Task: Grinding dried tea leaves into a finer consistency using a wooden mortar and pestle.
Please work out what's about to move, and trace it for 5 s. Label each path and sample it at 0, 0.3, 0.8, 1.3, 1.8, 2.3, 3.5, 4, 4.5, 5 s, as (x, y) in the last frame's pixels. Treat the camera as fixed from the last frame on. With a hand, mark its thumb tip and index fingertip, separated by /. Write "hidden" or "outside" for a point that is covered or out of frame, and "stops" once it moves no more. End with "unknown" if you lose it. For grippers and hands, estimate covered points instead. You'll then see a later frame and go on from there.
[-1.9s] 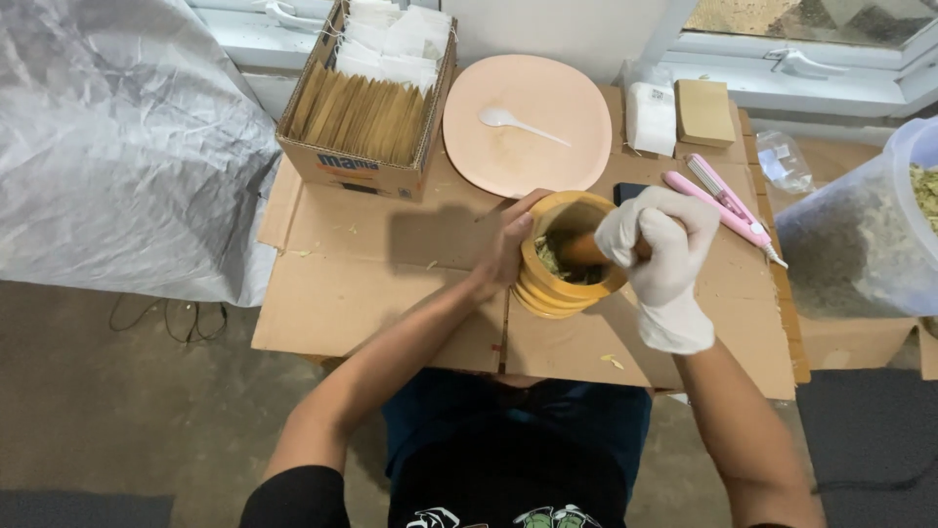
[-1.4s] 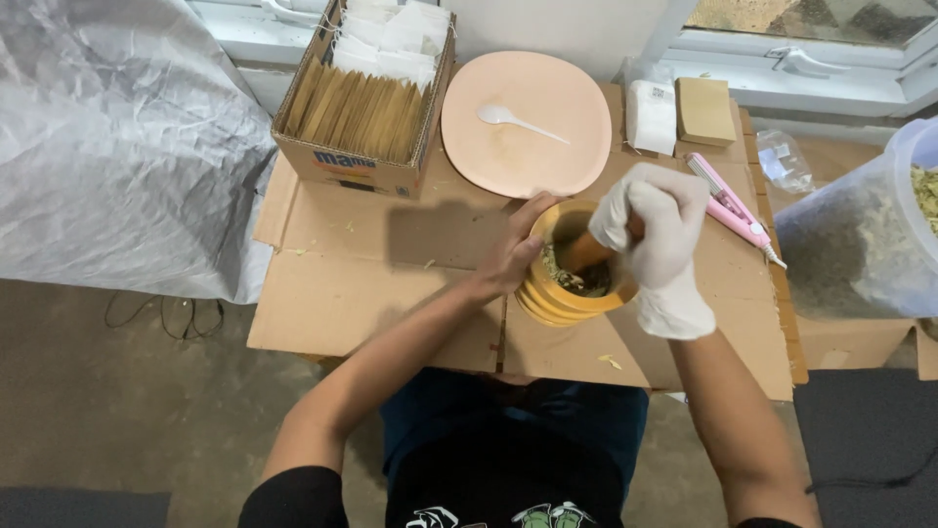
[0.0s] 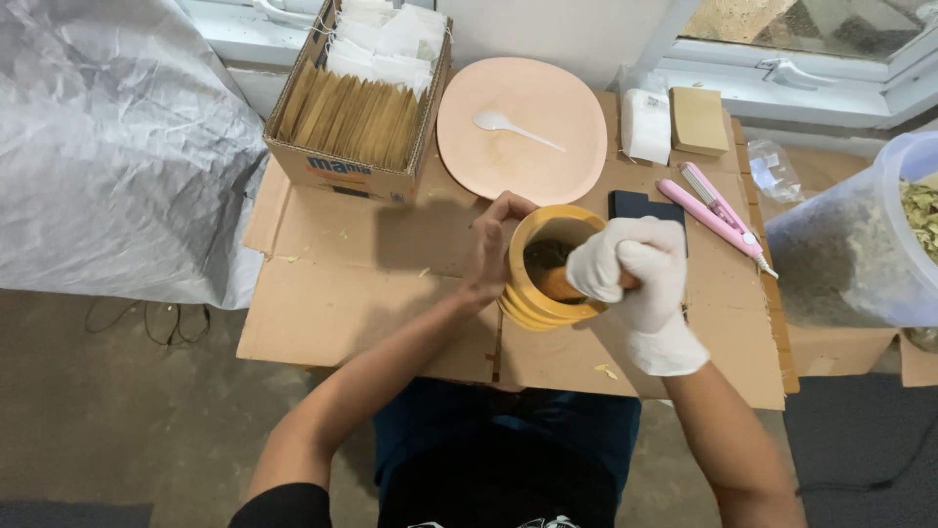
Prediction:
yellow wooden mortar: (555, 268) (575, 269) (570, 275) (560, 277) (563, 278) (563, 280) (562, 281) (555, 280) (554, 282) (566, 286)
brown wooden pestle: (577, 280) (597, 254) (605, 266) (599, 272) (592, 274) (598, 279) (578, 274) (573, 290) (578, 295) (595, 289)
left hand: (487, 226)/(543, 213) (509, 214)/(563, 215) (515, 195)/(561, 200) (506, 198)/(572, 197) (531, 212)/(578, 219) (533, 241)/(574, 218) (543, 225)/(585, 215) (510, 221)/(581, 219) (506, 209)/(581, 218) (523, 215)/(588, 223)
right hand: (608, 249)/(600, 285) (625, 213)/(614, 247) (649, 214)/(635, 247) (631, 228)/(620, 262) (619, 230)/(612, 269) (631, 235)/(622, 269) (605, 249)/(595, 283) (611, 268)/(603, 301) (609, 265)/(603, 300) (631, 248)/(623, 285)

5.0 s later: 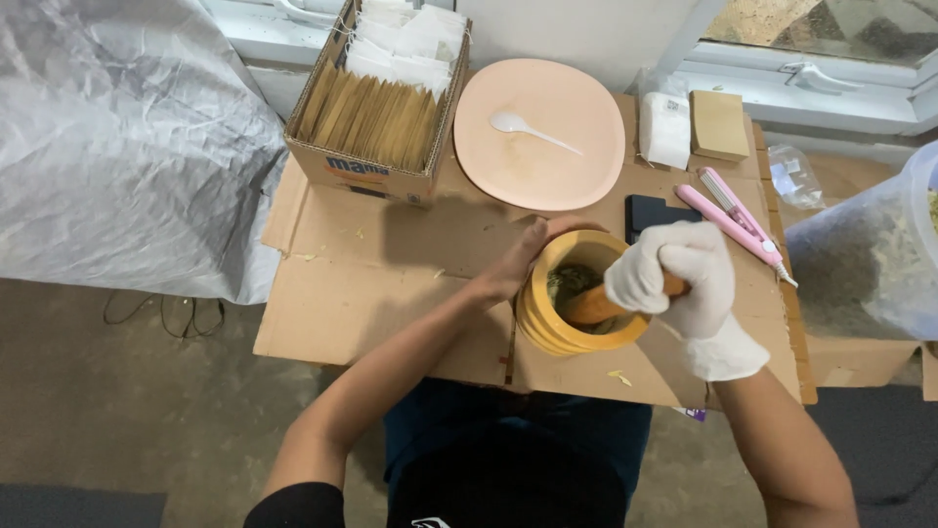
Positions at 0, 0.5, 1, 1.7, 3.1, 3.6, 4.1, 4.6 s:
brown wooden pestle: (616, 298) (612, 282) (611, 270) (626, 280) (610, 267) (599, 288) (604, 288) (613, 292)
left hand: (541, 220)/(606, 229) (540, 219)/(601, 224) (534, 213)/(591, 220) (541, 209)/(595, 209) (544, 215)/(596, 215) (541, 216)/(599, 217) (529, 243)/(599, 196) (559, 350)/(591, 187)
right hand: (654, 258)/(644, 295) (649, 237)/(639, 271) (655, 236)/(640, 269) (672, 234)/(656, 265) (665, 244)/(644, 277) (634, 276)/(625, 307) (657, 273)/(635, 308) (651, 254)/(632, 295)

